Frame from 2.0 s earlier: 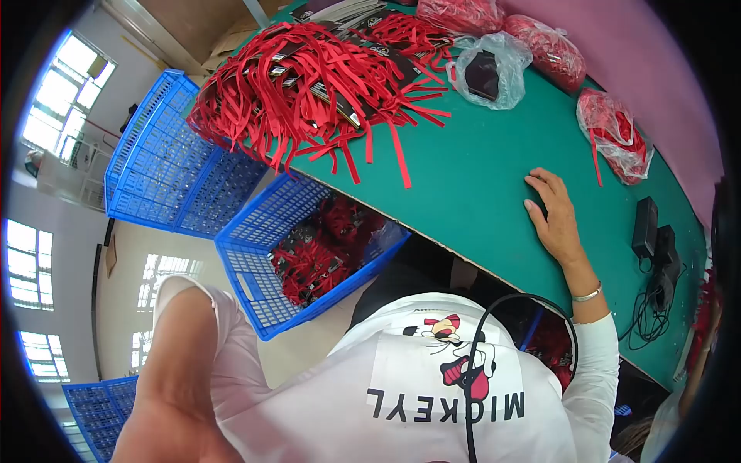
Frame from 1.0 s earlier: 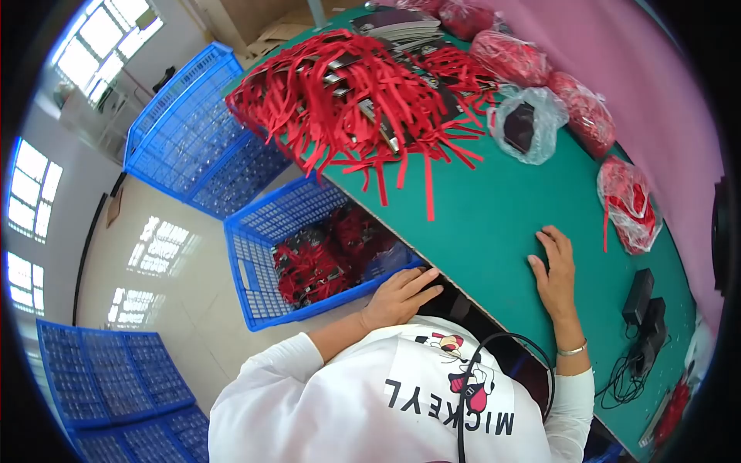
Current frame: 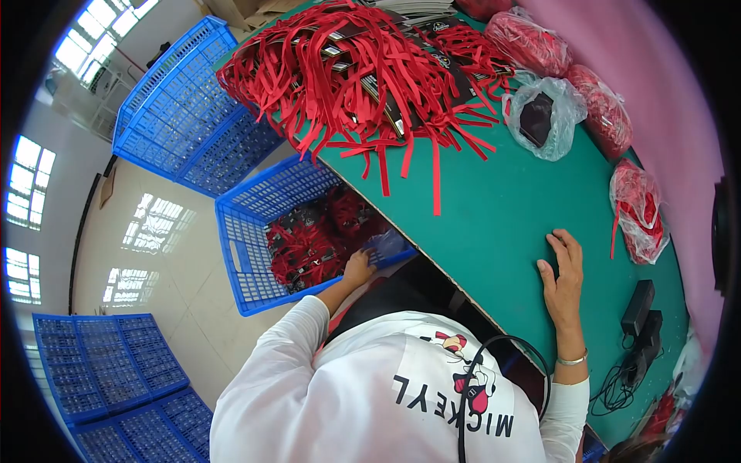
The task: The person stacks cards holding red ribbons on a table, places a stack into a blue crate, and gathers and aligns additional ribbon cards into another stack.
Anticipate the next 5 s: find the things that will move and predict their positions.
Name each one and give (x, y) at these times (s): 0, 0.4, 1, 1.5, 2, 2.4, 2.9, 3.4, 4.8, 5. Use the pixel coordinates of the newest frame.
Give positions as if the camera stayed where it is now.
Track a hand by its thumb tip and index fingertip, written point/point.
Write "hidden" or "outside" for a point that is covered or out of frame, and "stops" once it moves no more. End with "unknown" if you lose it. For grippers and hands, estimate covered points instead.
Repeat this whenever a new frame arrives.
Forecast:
left hand: (375, 265)/(374, 250) (387, 272)/(373, 270) (388, 281)/(382, 271) (361, 287)/(357, 277) stops
right hand: (542, 260)/(553, 237) (543, 259)/(552, 236) (545, 258)/(553, 237) (550, 259)/(555, 239) (579, 260)/(571, 236) outside/(585, 461) (643, 460)/(628, 449) (633, 443)/(615, 439) (631, 456)/(623, 458) (658, 442)/(653, 442)

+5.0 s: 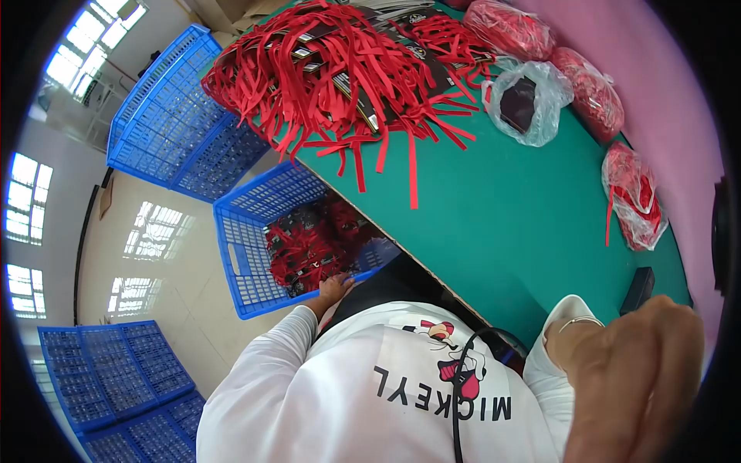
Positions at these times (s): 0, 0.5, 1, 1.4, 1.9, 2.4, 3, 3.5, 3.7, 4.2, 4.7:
small stack of black cards with red ribbons: (449, 41) (449, 41) (449, 41) (449, 41) (449, 41) (449, 41) (449, 41) (449, 41) (449, 41) (449, 41) (458, 52)
left hand: (354, 280)/(348, 275) (355, 280)/(347, 275) (355, 280)/(348, 275) (357, 278)/(350, 258) (343, 270)/(334, 259) (261, 86)/(258, 72) (414, 44)/(420, 2) (455, 59)/(486, 50) (463, 31)/(471, 12) (445, 38)/(449, 19) (440, 33)/(447, 26)

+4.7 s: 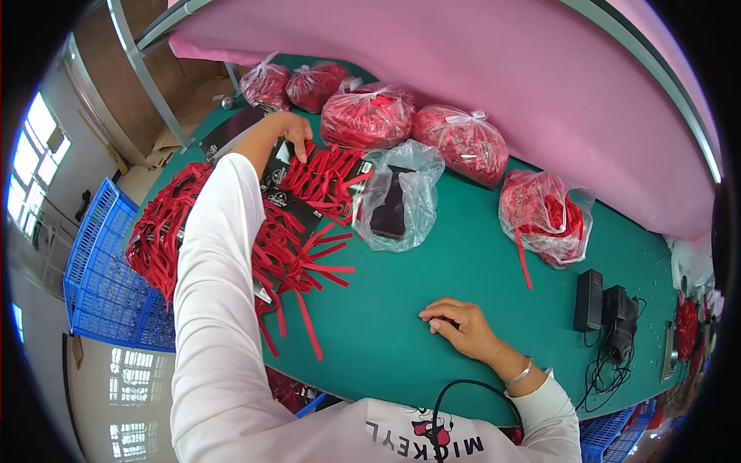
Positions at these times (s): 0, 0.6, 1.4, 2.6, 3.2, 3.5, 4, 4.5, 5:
small stack of black cards with red ribbons: (318, 176) (433, 325) (403, 373) (417, 379) (409, 400) (410, 410) (393, 442) (384, 460) (384, 460)
left hand: (295, 164)/(303, 148) (384, 313)/(398, 285) (385, 367)/(384, 343) outside (374, 382)/(379, 361) (369, 383)/(369, 357) (350, 374)/(359, 351) (201, 258)/(194, 220) (191, 286)/(188, 263)
right hand: (434, 321)/(425, 316) (458, 332)/(461, 308) (460, 368)/(460, 344) (431, 384)/(420, 344) (435, 390)/(434, 347) (445, 387)/(447, 340) (437, 395)/(439, 349) (430, 382)/(431, 340) (435, 375)/(436, 331)

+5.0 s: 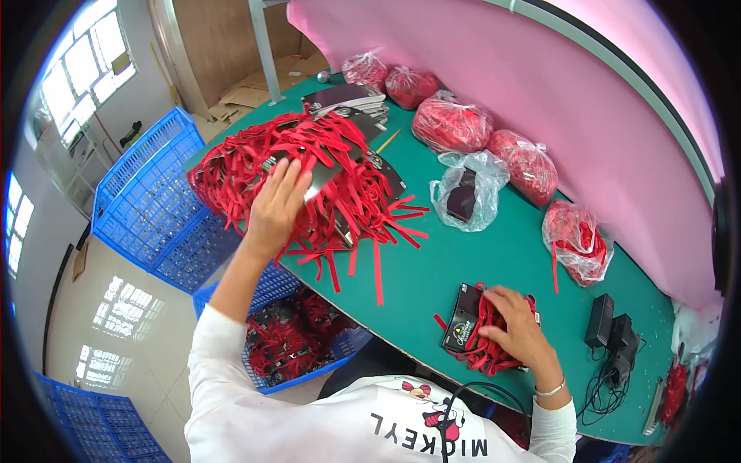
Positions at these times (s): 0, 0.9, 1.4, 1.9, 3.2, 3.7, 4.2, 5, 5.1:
bunch of black cards with red ribbons: (313, 156) (387, 233) (425, 266) (497, 317) (491, 312) (486, 339) hidden hidden hidden
bunch of black cards with red ribbons: hidden hidden hidden (365, 222) (367, 226) (447, 278) (476, 335) (476, 335) hidden
bunch of black cards with red ribbons: hidden hidden hidden hidden hidden hidden (376, 232) (491, 267) (495, 300)
left hand: (298, 194)/(308, 172) (329, 284)/(312, 250) (370, 278)/(349, 236) (384, 278)/(357, 235) (317, 228)/(298, 202) (385, 282)/(373, 256) (342, 264)/(326, 248) (328, 250)/(306, 233) (336, 252)/(310, 233)
right hand: (482, 328)/(491, 289) (460, 218)/(453, 210) (476, 249)/(470, 247) (536, 295)/(529, 287) (536, 315)/(547, 320) (543, 272)/(534, 269) (537, 292)/(544, 270) (541, 253)/(539, 243) (538, 276)/(537, 269)

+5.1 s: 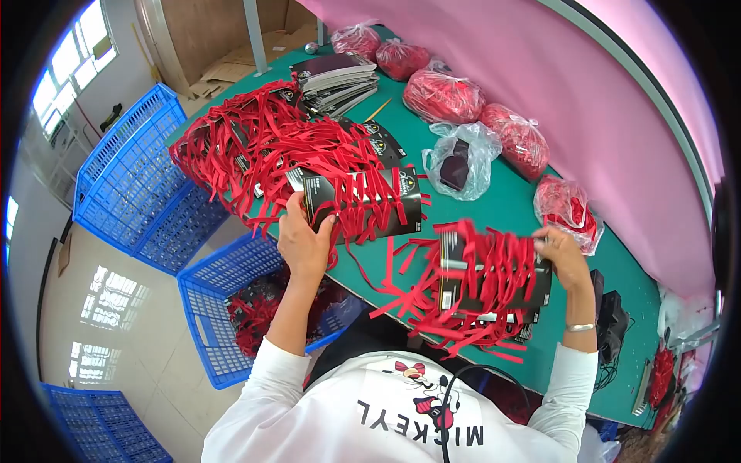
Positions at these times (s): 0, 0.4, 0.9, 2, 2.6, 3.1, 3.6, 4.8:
bunch of black cards with red ribbons: (359, 203) (356, 195) (486, 262) (479, 264) (479, 264) hidden hidden hidden
bunch of black cards with red ribbons: hidden hidden (344, 185) (349, 167) (454, 197) (473, 267) stops
bunch of black cards with red ribbons: hidden hidden hidden hidden hidden (369, 172) (363, 176) (460, 206)
left hand: (329, 218)/(302, 199) (319, 228)/(304, 223) (311, 209)/(293, 194) (331, 187)/(318, 179) (384, 213)/(371, 168) (366, 209)/(356, 190) (330, 187)/(327, 190) (377, 193)/(378, 177)
right hand: (535, 245)/(534, 238) (525, 241)/(533, 217) (530, 242)/(529, 234) (519, 283)/(524, 244) (524, 280)/(523, 252) (492, 311)/(498, 257) (491, 308)/(500, 257) (492, 301)/(506, 258)

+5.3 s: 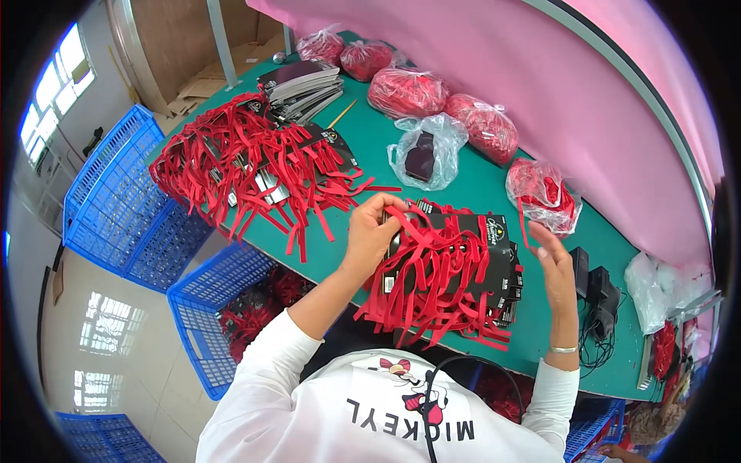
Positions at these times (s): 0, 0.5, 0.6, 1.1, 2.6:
bunch of black cards with red ribbons: (449, 252) (455, 262) (452, 259) (447, 272) (459, 272)
left hand: (400, 219)/(405, 208) (418, 230)/(418, 203) (428, 210)/(424, 179) (441, 260)/(459, 215) (444, 290)/(419, 224)
right hand: (529, 255)/(535, 221) (501, 270)/(521, 249) (500, 270)/(520, 248) (522, 310)/(517, 303) (499, 252)/(486, 245)

